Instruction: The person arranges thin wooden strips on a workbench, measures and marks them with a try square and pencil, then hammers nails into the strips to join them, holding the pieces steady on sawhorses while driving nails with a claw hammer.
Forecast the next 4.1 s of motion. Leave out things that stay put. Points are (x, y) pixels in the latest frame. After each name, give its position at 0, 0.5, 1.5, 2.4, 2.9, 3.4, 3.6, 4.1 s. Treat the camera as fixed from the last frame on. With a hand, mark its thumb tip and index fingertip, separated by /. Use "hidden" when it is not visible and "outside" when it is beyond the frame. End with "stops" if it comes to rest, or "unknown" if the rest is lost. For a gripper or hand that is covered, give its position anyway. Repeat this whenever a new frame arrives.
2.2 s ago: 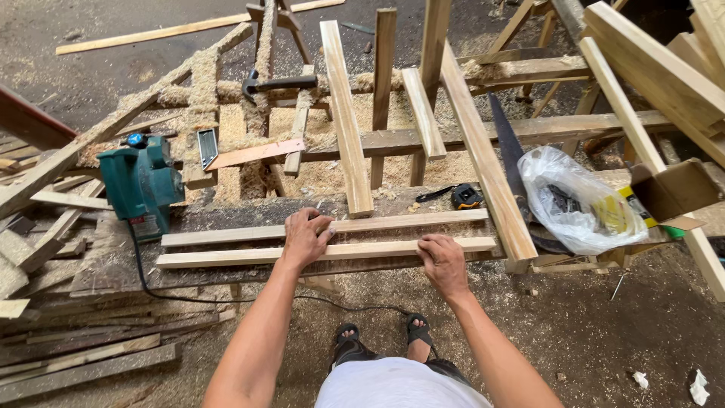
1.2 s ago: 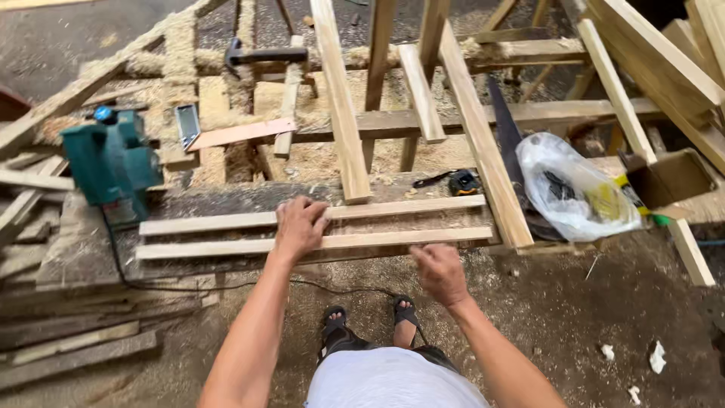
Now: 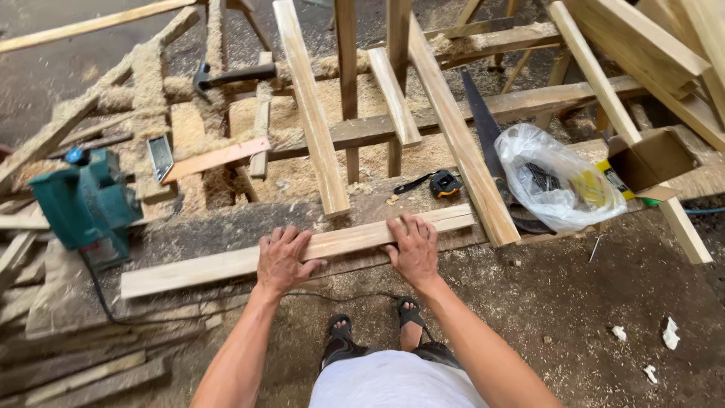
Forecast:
thin pale wooden strip: (301, 254) (302, 256) (595, 195) stops
short orange pencil: hidden hidden hidden (567, 202) (586, 211) (606, 222) (614, 224) (447, 195)
yellow and black cardboard box: (643, 167) (643, 167) (583, 165) (607, 154) (607, 154) (603, 152) (622, 153) (615, 156)
left hand: (320, 266)/(308, 237) (318, 262)/(307, 237) (555, 202)/(556, 191) (539, 209)/(527, 195) (543, 207)/(550, 179) (604, 179)/(607, 162) (607, 191)/(615, 165) (335, 202)/(327, 188)
right hand: (384, 249)/(391, 219) (400, 241)/(401, 223) (535, 217)/(527, 210) (626, 180)/(623, 177) (544, 211)/(542, 211) (591, 226)/(595, 211) (601, 231)/(600, 217) (456, 203)/(452, 197)

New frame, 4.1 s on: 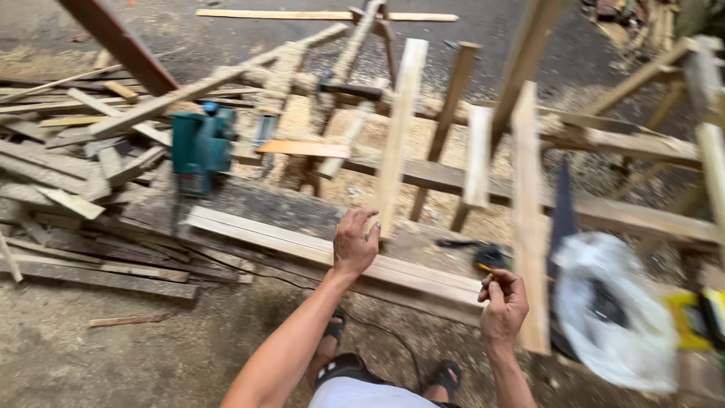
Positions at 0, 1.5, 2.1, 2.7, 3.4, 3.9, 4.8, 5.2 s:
thin pale wooden strip: (331, 249) (321, 236) (310, 249) stops
thin pale wooden strip: (328, 260) (319, 245) (310, 254) stops
orange try square with black stock: (294, 147) (495, 285) (439, 302) (417, 307) (408, 306) (383, 302) (383, 303) (320, 274)
short orange pencil: (485, 269) hidden hidden (449, 310) (427, 318) (400, 287) (384, 313) (355, 276)
left hand: (378, 226)/(376, 211) (346, 247)/(348, 234) (340, 259)/(335, 242) (415, 269)/(411, 251) (405, 267)/(402, 249) (379, 262)/(377, 239) (380, 260)/(380, 238) (311, 232)/(311, 213)
right hand: (494, 282)/(493, 274) (477, 304)/(476, 312) (432, 318)/(428, 315) (451, 315)/(457, 305) (436, 321)/(439, 320) (407, 295)/(405, 291) (395, 319)/(396, 316) (370, 284)/(371, 284)

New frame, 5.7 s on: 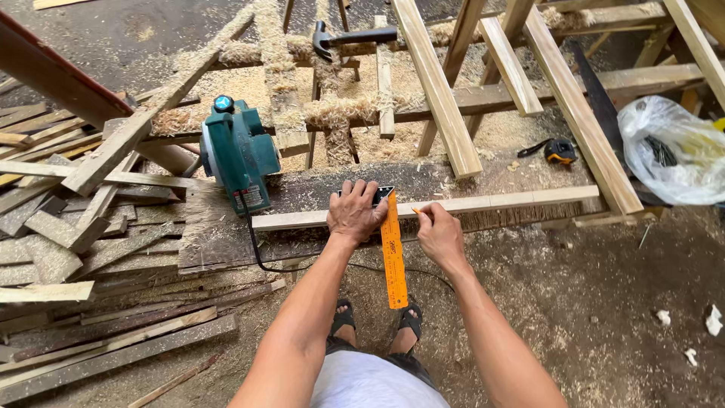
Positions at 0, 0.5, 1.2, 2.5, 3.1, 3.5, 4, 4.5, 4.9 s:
thin pale wooden strip: (426, 207) (426, 207) (499, 231) (459, 209) (429, 213) (434, 203) (424, 197) (415, 192) (416, 205)
thin pale wooden strip: (426, 212) (426, 212) (426, 212) (463, 215) (436, 219) (435, 214) (424, 208) (417, 201) (416, 211)
orange try square with black stock: (392, 240) (395, 242) (351, 243) (392, 225) (380, 223) (475, 238) (520, 237) (521, 224) (495, 220)
short orange pencil: (417, 212) (419, 230) (375, 212) hidden hidden hidden hidden hidden hidden
left hand: (384, 199)/(371, 187) (389, 200)/(375, 187) (347, 202)/(334, 184) (339, 227)/(327, 196) (343, 237)/(335, 214) (389, 210)/(409, 197) (418, 212)/(412, 182) (418, 194)/(413, 186) (435, 206)/(430, 182)
right hand: (424, 213)/(420, 214) (420, 233)/(419, 231) (381, 214)/(378, 214) (389, 211)/(383, 219) (394, 211)/(382, 218) (493, 232)/(477, 232) (540, 232)/(523, 232) (540, 213)/(524, 217) (507, 208)/(495, 217)

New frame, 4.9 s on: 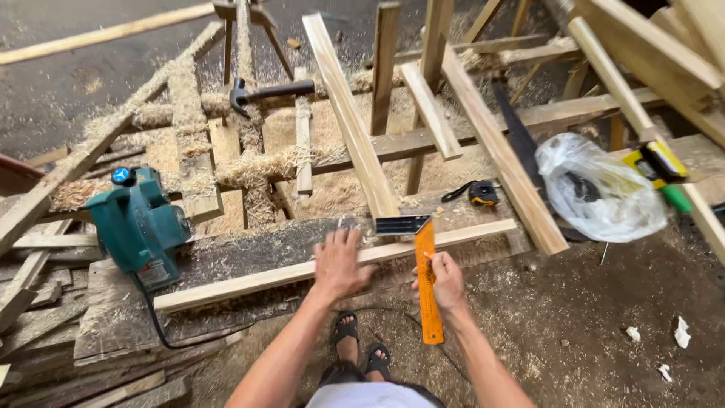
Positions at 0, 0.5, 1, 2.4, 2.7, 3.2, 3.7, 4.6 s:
orange try square with black stock: (427, 267) (408, 283) (409, 284) (409, 281) (409, 283) (409, 283) (495, 266) (454, 273)
short orange pencil: hidden (430, 272) (423, 249) (421, 266) (415, 262) (394, 289) hidden hidden
left hand: (364, 257)/(358, 232) (399, 249)/(387, 232) (396, 245)/(381, 231) (398, 247)/(381, 236) (397, 247)/(383, 237) (396, 242)/(378, 228) (377, 258)/(376, 256) (440, 237)/(423, 219)
right hand: (437, 255)/(427, 263) (434, 277)/(428, 277) (424, 254)/(422, 249) (419, 266)/(421, 264) (422, 267)/(419, 269) (399, 289)/(393, 291) (494, 262)/(485, 267) (449, 267)/(447, 276)

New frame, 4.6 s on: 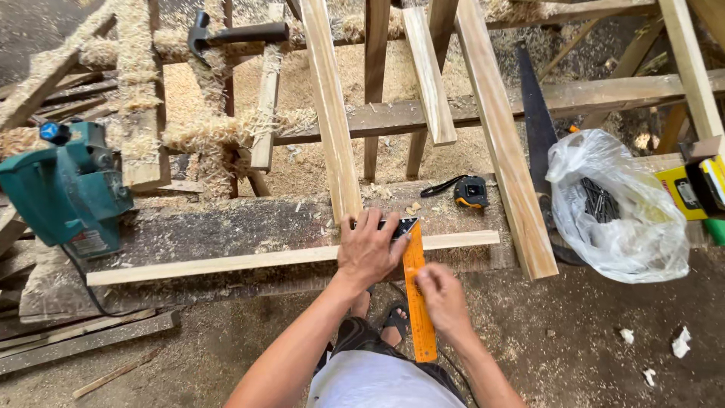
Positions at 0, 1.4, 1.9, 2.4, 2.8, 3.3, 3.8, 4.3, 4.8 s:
orange try square with black stock: (417, 281) (413, 281) (414, 281) (302, 274) (246, 293) (237, 307) (253, 300) (247, 296) (229, 298)
short orange pencil: hidden (423, 253) (441, 262) (376, 273) (288, 259) (295, 277) (295, 266) (276, 269) (283, 264)
left hand: (410, 238)/(395, 214) (405, 239)/(393, 224) (408, 231)/(395, 218) (290, 231)/(282, 212) (237, 246)/(230, 227) (239, 264)/(230, 243) (255, 259)/(247, 233) (251, 262)/(247, 233) (230, 261)/(225, 236)
right hand: (418, 269)/(416, 277) (426, 261)/(426, 255) (449, 268)/(444, 269) (382, 275)/(382, 277) (292, 262)/(294, 249) (295, 278)/(297, 273) (295, 269)/(298, 262) (277, 271)/(281, 268) (286, 265)/(287, 261)

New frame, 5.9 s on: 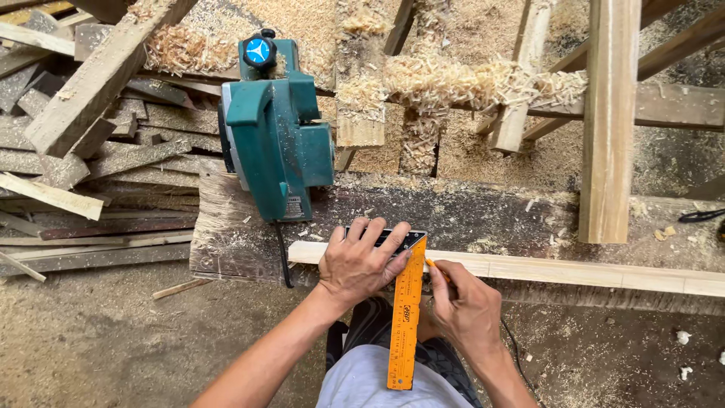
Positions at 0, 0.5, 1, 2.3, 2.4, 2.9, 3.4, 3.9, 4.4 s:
thin pale wooden strip: (527, 266) (527, 266) (530, 262) outside stops
thin pale wooden strip: (527, 275) (527, 275) (529, 272) outside stops
orange try square with black stock: (407, 301) (447, 282) (687, 304) outside outside outside outside stops
short orange pencil: (431, 264) (438, 294) hidden hidden hidden hidden outside outside outside
left hand: (408, 254)/(404, 223) (439, 239)/(434, 206) (473, 252)/(477, 226) outside outside outside outside (677, 287)/(669, 262) (573, 268)/(556, 248)
right hand: (434, 270)/(436, 263) (440, 292)/(432, 294) (688, 299)/(672, 298) outside outside outside outside outside (666, 272)/(665, 248)

